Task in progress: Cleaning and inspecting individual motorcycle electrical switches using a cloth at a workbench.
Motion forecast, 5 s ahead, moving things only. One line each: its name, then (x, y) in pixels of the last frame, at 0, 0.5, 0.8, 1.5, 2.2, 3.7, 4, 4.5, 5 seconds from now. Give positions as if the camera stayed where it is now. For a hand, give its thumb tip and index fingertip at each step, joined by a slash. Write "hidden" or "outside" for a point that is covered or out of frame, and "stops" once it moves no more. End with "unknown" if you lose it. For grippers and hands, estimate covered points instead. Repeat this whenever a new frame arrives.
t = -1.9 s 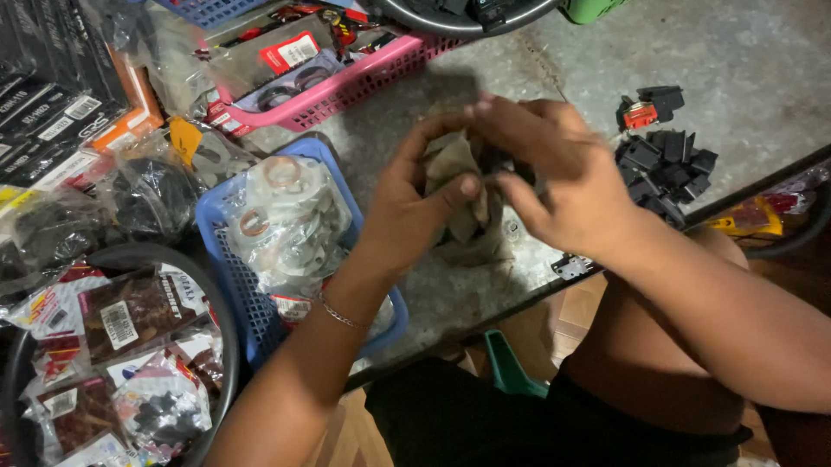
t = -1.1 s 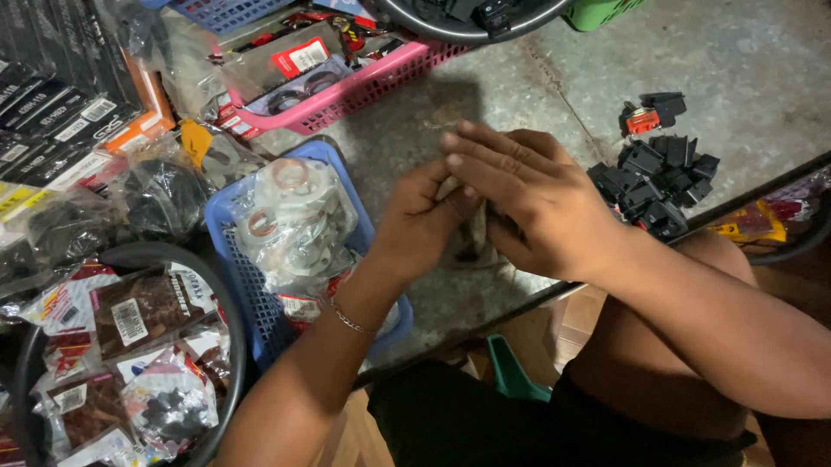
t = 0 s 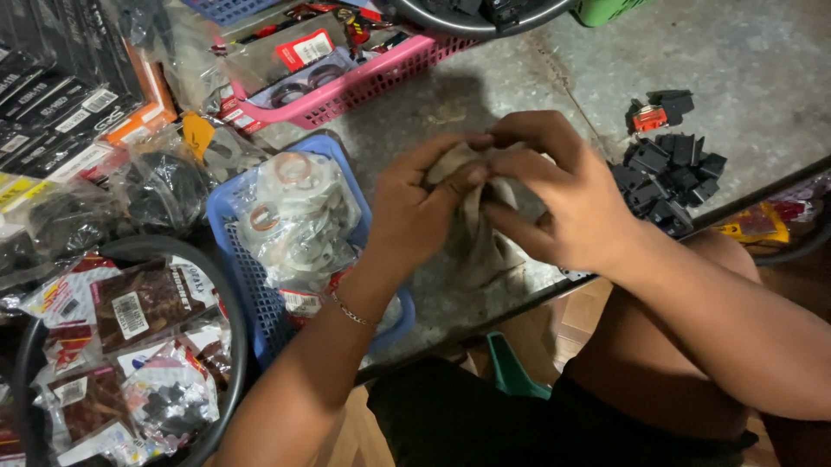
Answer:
dirty beige cloth: (474, 217) (466, 219) (460, 216) (461, 212) (468, 204) (467, 208) (486, 228) (481, 211) (595, 101)
black plastic switch: hidden (508, 170) (534, 164) hidden hidden hidden hidden hidden hidden
black plastic switch: hidden hidden hidden hidden hidden (548, 145) (508, 180) (477, 152) (469, 144)
left hand: (476, 178)/(482, 143) (450, 146)/(473, 147) (439, 141)/(461, 142) (442, 139)/(463, 140) (448, 183)/(458, 136) (461, 170)/(461, 167) (484, 191)/(507, 143) (466, 169)/(469, 137) (463, 163)/(451, 125)
right hand: (493, 207)/(488, 169) (503, 188)/(518, 167) (521, 186)/(524, 156) (681, 110)/(530, 77) (592, 213)/(576, 204) (546, 178)/(557, 123) (513, 210)/(519, 166) (500, 231)/(473, 157) (646, 68)/(626, 52)

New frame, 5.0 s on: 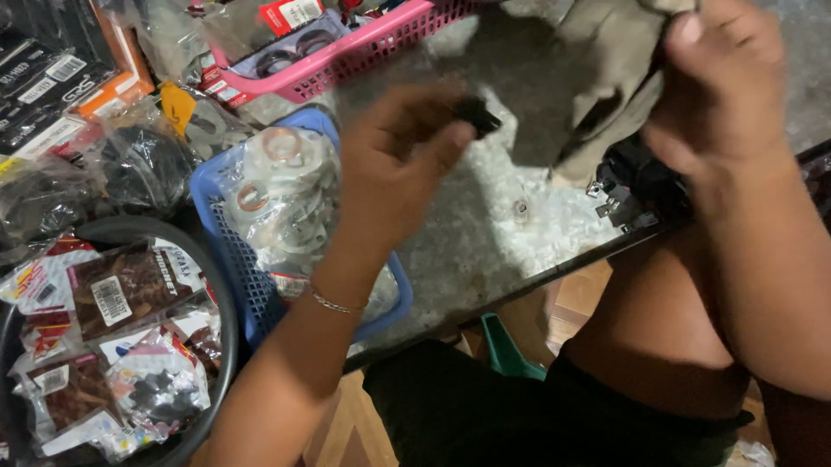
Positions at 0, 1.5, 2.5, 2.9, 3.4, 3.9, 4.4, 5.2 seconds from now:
dirty beige cloth: (617, 71) (550, 184) (597, 116) (544, 172) (541, 170) (553, 143) (546, 181) (535, 180)
black plastic switch: (476, 118) (504, 162) (458, 99) (506, 148) (506, 145) (504, 153) (494, 142) hidden
left hand: (470, 140)/(457, 96) (519, 195)/(502, 175) (452, 120)/(412, 91) (503, 166)/(496, 152) (514, 177)/(506, 132) (507, 178)/(511, 140) (495, 172)/(491, 140) (604, 375)/(588, 382)
right hand: (679, 33)/(657, 15) (540, 174)/(524, 135) (593, 81)/(607, 16) (511, 180)/(503, 120) (516, 161)/(527, 144) (541, 131)/(519, 98) (534, 154)/(537, 105) (625, 212)/(609, 209)

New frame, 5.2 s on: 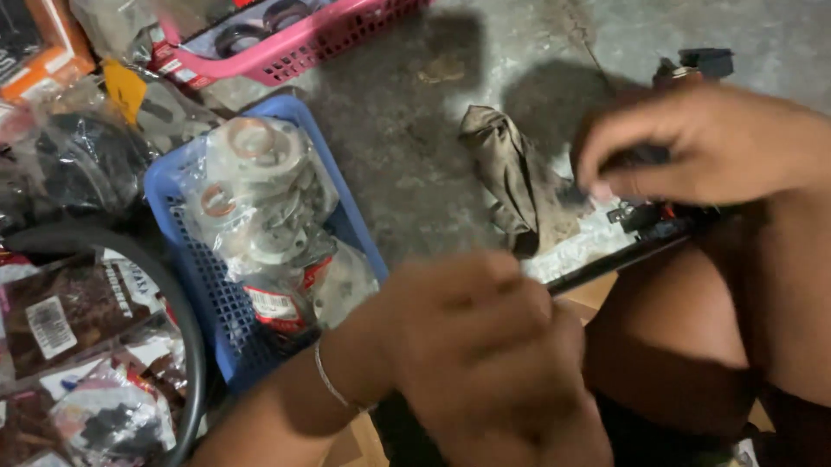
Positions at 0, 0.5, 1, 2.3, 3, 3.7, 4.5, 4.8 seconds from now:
dirty beige cloth: (517, 179) (517, 179) (517, 179) (525, 113) (501, 88) (478, 148) (479, 114) (510, 180)
black plastic switch: hidden hidden (677, 79) (605, 54) (541, 92) (516, 153) (579, 97) (519, 103)
right hand: (613, 203)/(597, 200) (648, 75)/(643, 24) (650, 102)/(645, 78) (611, 90)/outside (551, 120)/(546, 51) (525, 169)/(529, 106) (576, 107)/(597, 113) (542, 127)/(545, 110)

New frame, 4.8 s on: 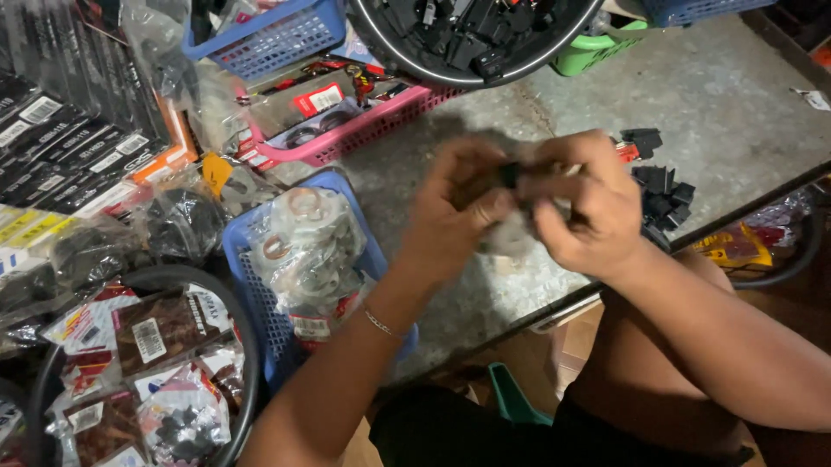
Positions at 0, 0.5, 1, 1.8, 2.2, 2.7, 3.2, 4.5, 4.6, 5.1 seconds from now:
dirty beige cloth: (509, 231) (500, 224) (534, 169) (559, 201) (548, 184) (535, 203) (530, 190) (525, 189) (523, 195) (539, 206)
black plastic switch: (517, 175) (515, 182) (509, 156) (527, 169) (507, 164) (511, 178) (498, 158) hidden hidden hidden
left hand: (511, 206)/(500, 159) (497, 182)/(509, 162) (495, 177)/(485, 147) (522, 210)/(520, 140) (503, 180)/(505, 151) (522, 191)/(516, 195) (484, 159)/(484, 145) (496, 236)/(503, 203) (497, 238)/(500, 222) (502, 188)/(505, 181)
right hand: (537, 193)/(536, 180) (529, 244)/(512, 211) (531, 192)/(544, 125) (557, 160)/(558, 145) (560, 147)/(566, 131) (509, 207)/(518, 164) (533, 178)/(532, 145) (638, 91)/(636, 68) (643, 89)/(638, 69) (664, 140)/(657, 107)

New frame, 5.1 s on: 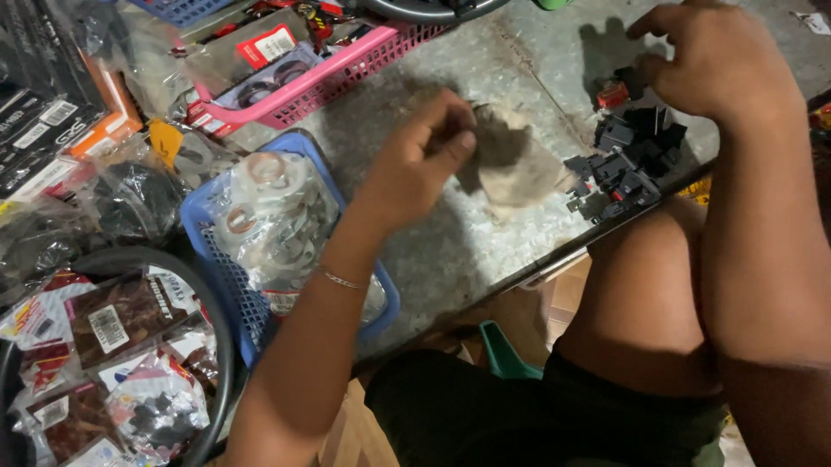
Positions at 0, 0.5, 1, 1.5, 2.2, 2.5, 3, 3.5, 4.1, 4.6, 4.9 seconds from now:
dirty beige cloth: (513, 158) (440, 139) (448, 123) (478, 183) (455, 191) (384, 164) (465, 154) (483, 195) (495, 206) (506, 197) (495, 198)
red toggle switch with metal lever: (612, 95) (617, 78) (594, 67) (472, 118) (512, 59) (530, 34) (497, 95) (482, 108) (484, 117) (494, 125) (499, 131)
black plastic switch: (632, 80) (646, 61) (662, 40) (554, 118) (593, 85) (610, 71) (579, 104) (567, 125) (573, 134) (590, 125) (603, 104)
left hand: (471, 140)/(474, 131) (397, 84)/(406, 79) (412, 100)/(412, 77) (511, 146)/(492, 75) (415, 108)/(438, 77) (336, 67)/(347, 47) (465, 126)/(473, 37) (497, 139)/(499, 95) (493, 143)/(497, 105) (510, 166)/(505, 98) (510, 175)/(510, 111)
right hand: (649, 72)/(642, 33) (617, 108)/(613, 62) (599, 77)/(601, 51) (492, 138)/(504, 113) (485, 182)/(474, 171) (555, 80)/(559, 83) (542, 106)/(542, 97) (529, 129)/(537, 108) (527, 134)/(534, 123) (529, 136)/(530, 120) (531, 144)/(535, 128)

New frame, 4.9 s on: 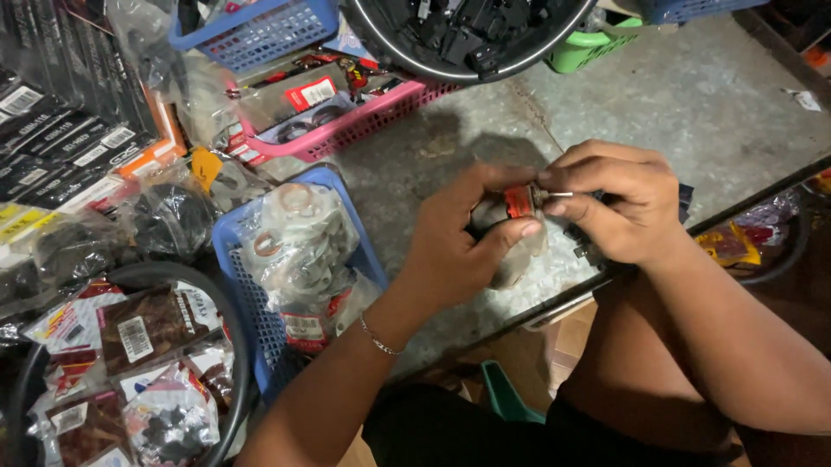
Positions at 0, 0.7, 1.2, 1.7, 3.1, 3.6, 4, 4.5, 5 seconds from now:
dirty beige cloth: (512, 253) (454, 179) (516, 242) (432, 164) (463, 179) (501, 222) (487, 205) (497, 216) (480, 212)
red toggle switch with metal lever: (521, 201) (560, 159) (552, 153) (545, 147) hidden hidden hidden hidden hidden
black plastic switch: (610, 190) (633, 154) (578, 200) (629, 150) (560, 129) (512, 178) (460, 177) (505, 177) hidden
left hand: (526, 234)/(529, 178) (445, 184)/(442, 161) (492, 222)/(520, 166) (365, 149)/(374, 116) (462, 172)/(470, 117) (480, 214)/(508, 151) (473, 192)/(491, 150) (500, 208)/(495, 152) (470, 182)/(478, 155)
right hand: (546, 205)/(550, 192) (586, 164)/(590, 142) (532, 201)/(526, 186) (575, 150)/(581, 137) (563, 159)/(574, 107) (521, 198)/(515, 173) (659, 110)/(648, 116) (615, 179)/(615, 191) (530, 240)/(530, 245)

